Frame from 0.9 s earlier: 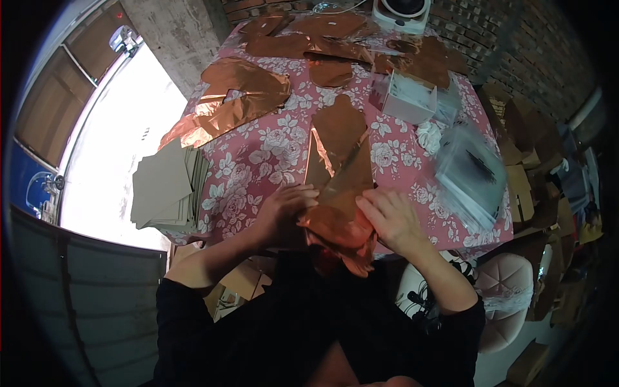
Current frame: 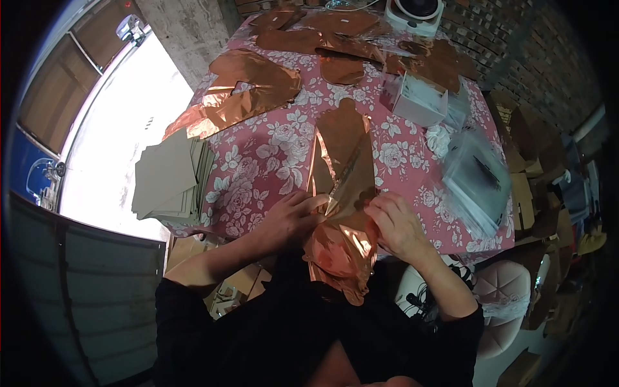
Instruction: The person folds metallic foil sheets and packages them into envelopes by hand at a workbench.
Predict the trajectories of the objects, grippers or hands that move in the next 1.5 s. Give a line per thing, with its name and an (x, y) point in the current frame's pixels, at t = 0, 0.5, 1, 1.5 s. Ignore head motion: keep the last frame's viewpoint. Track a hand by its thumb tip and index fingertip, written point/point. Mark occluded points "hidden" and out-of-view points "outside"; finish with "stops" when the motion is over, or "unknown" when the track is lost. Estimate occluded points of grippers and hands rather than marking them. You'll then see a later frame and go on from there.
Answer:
copper foil sheet: (342, 193) (342, 178) (340, 155) (343, 157)
left hand: (311, 232)/(322, 219) (315, 216)/(318, 207) (318, 183)/(312, 191) (318, 180)/(309, 190)
right hand: (376, 225)/(372, 207) (373, 214)/(371, 205) (369, 188)/(373, 194) (369, 194)/(375, 199)

